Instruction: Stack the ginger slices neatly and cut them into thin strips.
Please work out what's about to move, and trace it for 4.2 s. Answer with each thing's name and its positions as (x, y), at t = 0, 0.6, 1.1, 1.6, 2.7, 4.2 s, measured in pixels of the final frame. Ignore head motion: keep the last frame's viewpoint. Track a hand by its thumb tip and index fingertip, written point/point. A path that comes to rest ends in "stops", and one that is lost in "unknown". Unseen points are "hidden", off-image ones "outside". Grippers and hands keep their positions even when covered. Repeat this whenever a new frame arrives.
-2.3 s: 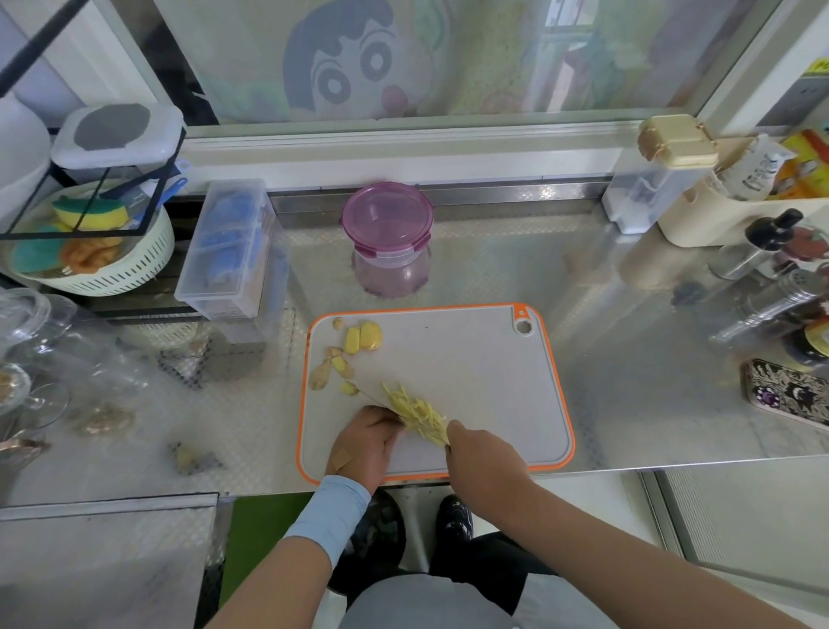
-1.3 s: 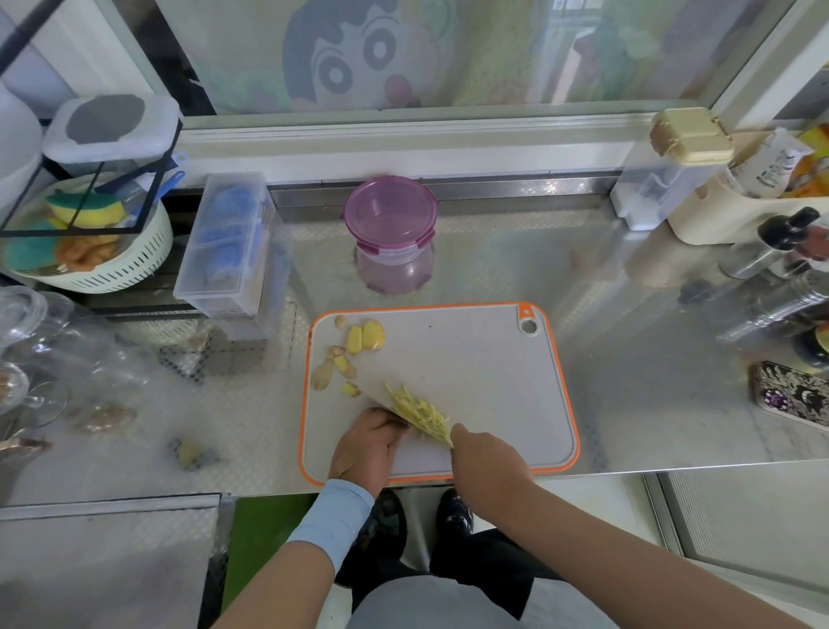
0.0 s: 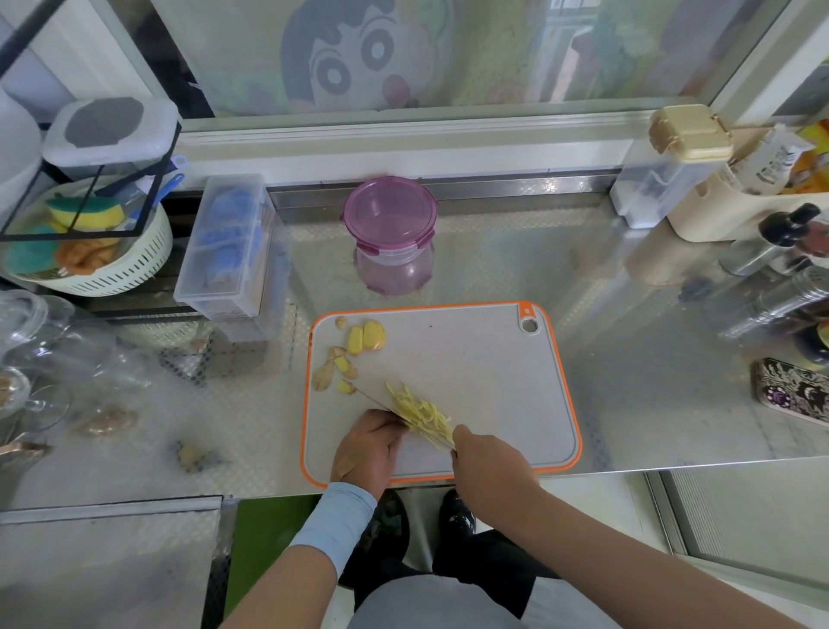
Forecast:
cleaver with black handle: (404, 418) (399, 413) (394, 412) (402, 419) (389, 410) (389, 411)
right hand: (466, 454)/(463, 449) (461, 450)/(454, 443) (453, 444)/(447, 432) (462, 453)/(457, 440) (446, 441)/(439, 428) (444, 439)/(440, 430)

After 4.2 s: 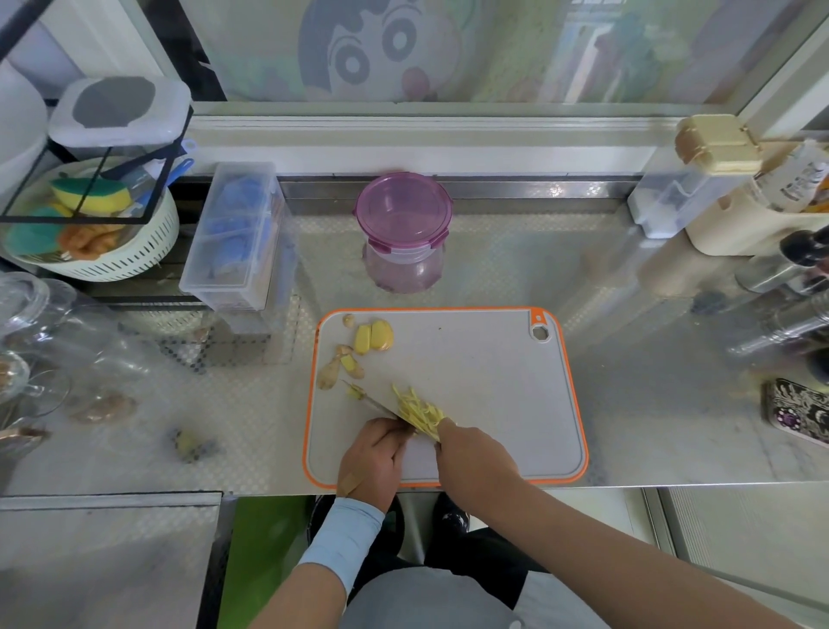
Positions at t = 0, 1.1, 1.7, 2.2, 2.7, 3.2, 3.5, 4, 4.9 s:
cleaver with black handle: (395, 415) (406, 424) (407, 424) (398, 417) (412, 428) (394, 414) (402, 423) (396, 416) (403, 422)
right hand: (450, 446)/(446, 437) (459, 453)/(464, 457) (461, 454)/(467, 461) (454, 449)/(452, 442) (468, 464)/(472, 467) (447, 446)/(447, 444) (456, 454)/(461, 459) (452, 448)/(449, 440) (462, 458)/(463, 462)

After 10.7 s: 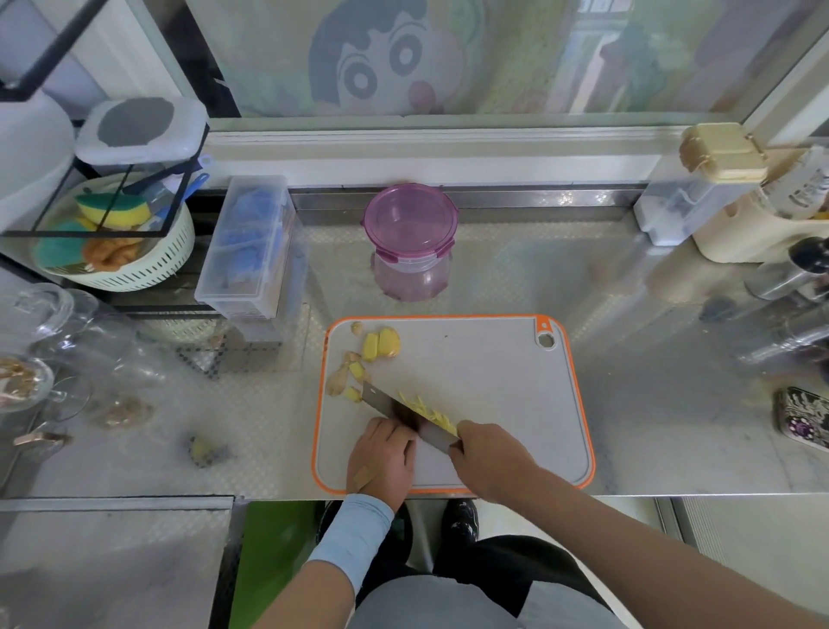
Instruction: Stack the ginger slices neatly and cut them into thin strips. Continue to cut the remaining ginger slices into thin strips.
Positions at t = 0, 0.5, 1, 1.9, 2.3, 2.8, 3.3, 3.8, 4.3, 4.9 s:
cleaver with black handle: (411, 418) (416, 406) (467, 396) (472, 384) (470, 388) (512, 345) (525, 306) (532, 302) (529, 314) (560, 325)
pile of thin ginger strips: (433, 414) hidden hidden hidden hidden (501, 380) stops
left hand: (408, 439)/(411, 447) (345, 383)/(354, 380) (366, 417)/(384, 412) (377, 422)/(388, 403) (378, 400)/(390, 385) (454, 313)/(461, 320) (507, 292)/(510, 299) (492, 360)/(491, 357) (507, 357)/(512, 363) (475, 372)/(507, 364)
right hand: (458, 441)/(470, 454) (459, 435)/(477, 445) (510, 426)/(523, 434) (502, 420)/(510, 433) (502, 420)/(508, 431) (524, 397)/(555, 410) (535, 361)/(564, 371) (528, 351)/(543, 365) (529, 363)/(541, 378) (564, 377)/(572, 389)

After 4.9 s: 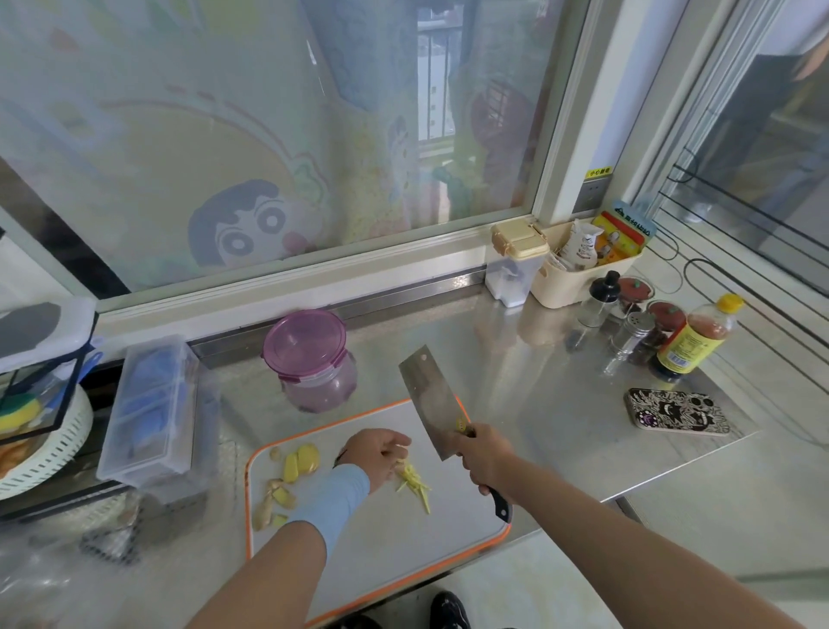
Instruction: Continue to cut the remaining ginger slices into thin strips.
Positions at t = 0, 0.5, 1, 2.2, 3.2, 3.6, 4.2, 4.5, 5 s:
cleaver with black handle: (434, 401) (419, 442) (399, 463) (353, 444) (420, 405) stops
stack of wide ginger slices: (308, 459) (308, 459) (308, 459) (312, 459) (360, 469) (351, 472) (299, 497) (279, 518) (300, 485)
narrow ginger slice: (291, 467) (291, 467) (291, 467) hidden (361, 478) (356, 480) (333, 486) (302, 483) hidden
left hand: (384, 461)/(409, 445) (358, 451)/(366, 442) (344, 506)/(353, 481) (290, 463)/(307, 426) (360, 467)/(358, 456) (347, 476)/(342, 468) (298, 494)/(292, 487) (273, 525)/(268, 518) (287, 491)/(290, 489)
right hand: (452, 441)/(461, 450) (448, 466)/(462, 477) (425, 487)/(436, 499) (377, 471)/(382, 488) (452, 445)/(440, 434) (375, 475)/(368, 455) (345, 478)/(336, 478) (317, 475)/(305, 462) (294, 479)/(294, 484)

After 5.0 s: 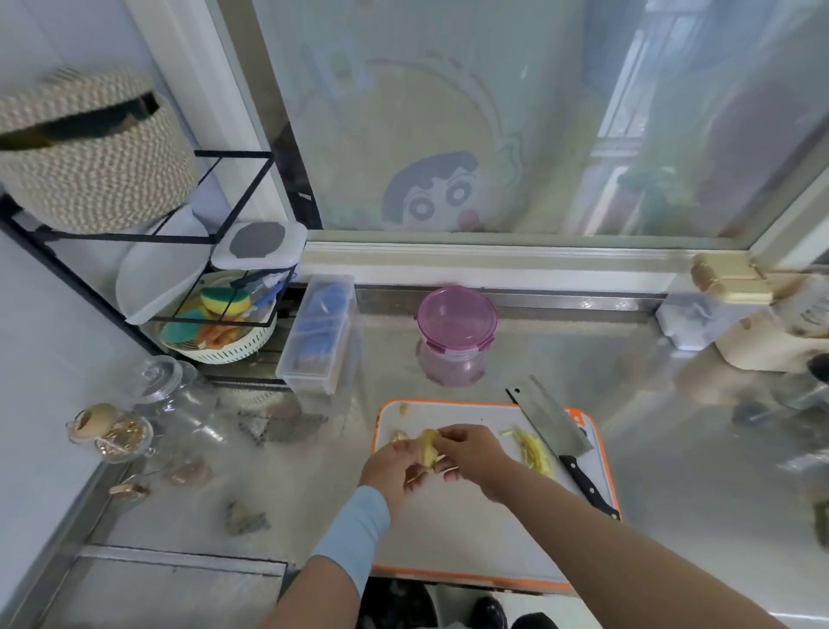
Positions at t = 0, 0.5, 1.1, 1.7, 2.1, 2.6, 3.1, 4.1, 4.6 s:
stack of wide ginger slices: (429, 447) (446, 472) (472, 482) (476, 488) (483, 495) (484, 499) (481, 505) (480, 495) (471, 514)
left hand: (422, 449)/(424, 448) (437, 478)/(437, 460) (466, 480)/(470, 477) (464, 483)/(467, 487) (470, 491)/(471, 491) (484, 503)/(482, 493) (476, 495)/(475, 487) (476, 498)/(472, 495) (452, 500)/(461, 493)
right hand: (432, 441)/(429, 445) (441, 476)/(446, 471) (476, 482)/(476, 480) (482, 485)/(483, 489) (478, 492)/(492, 494) (481, 496)/(487, 502) (476, 495)/(487, 502) (485, 503)/(480, 494) (478, 490)/(457, 488)

